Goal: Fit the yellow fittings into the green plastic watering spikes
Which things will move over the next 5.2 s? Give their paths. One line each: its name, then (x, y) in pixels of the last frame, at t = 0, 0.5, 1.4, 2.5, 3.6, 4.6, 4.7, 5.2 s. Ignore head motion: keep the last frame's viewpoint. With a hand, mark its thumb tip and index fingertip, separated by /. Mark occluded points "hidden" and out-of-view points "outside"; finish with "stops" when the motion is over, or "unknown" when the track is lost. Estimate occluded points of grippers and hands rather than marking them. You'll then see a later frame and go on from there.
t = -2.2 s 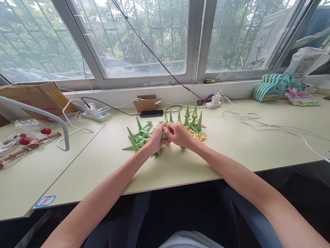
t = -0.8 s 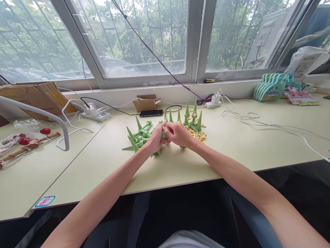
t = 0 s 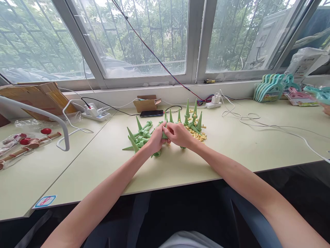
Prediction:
green plastic watering spike: (164, 134) (165, 135) (165, 135) (165, 135) hidden (165, 132) (165, 132) (164, 120)

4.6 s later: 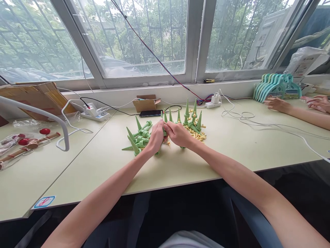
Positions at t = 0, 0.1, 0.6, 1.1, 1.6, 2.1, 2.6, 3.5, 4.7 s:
green plastic watering spike: (165, 132) (165, 132) (163, 120) (164, 120) (167, 121) (168, 124) (169, 121) (172, 125) (163, 120)
left hand: (164, 117)/(166, 128) (164, 117)/(166, 128) (166, 117)/(167, 127) (168, 119)/(169, 126) (171, 121)/(167, 130) (171, 125)/(170, 130) (169, 124)/(172, 120) (171, 127)/(176, 123) (169, 121)/(165, 122)
right hand: (164, 127)/(167, 132) (165, 126)/(167, 132) (164, 124)/(168, 132) (165, 123)/(170, 133) (164, 122)/(172, 133) (164, 124)/(174, 131) (169, 115)/(174, 125) (169, 121)/(177, 128) (168, 120)/(171, 125)

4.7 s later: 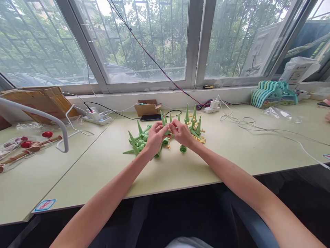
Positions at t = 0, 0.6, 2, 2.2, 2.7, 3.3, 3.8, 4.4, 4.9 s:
green plastic watering spike: (164, 124) (165, 124) (165, 127) (167, 126) (167, 133) (167, 130) (165, 130) (169, 134) (169, 134)

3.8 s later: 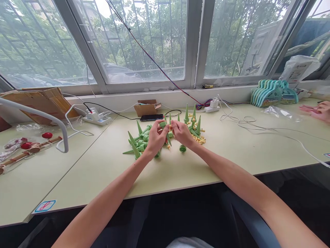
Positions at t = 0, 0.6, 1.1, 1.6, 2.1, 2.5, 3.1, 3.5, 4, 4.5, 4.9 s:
green plastic watering spike: (165, 130) (169, 134) (169, 134) (169, 138) (168, 138) (168, 138) (168, 139) (172, 141) (172, 144) stops
left hand: (171, 125)/(167, 123) (171, 126)/(169, 124) (171, 125)/(169, 125) (173, 127)/(174, 130) (172, 126)/(173, 129) (173, 127)/(176, 128) (175, 128)/(175, 126) (177, 136)/(178, 132) (176, 140)/(178, 136) (167, 132)/(170, 133) (167, 142)/(171, 140)

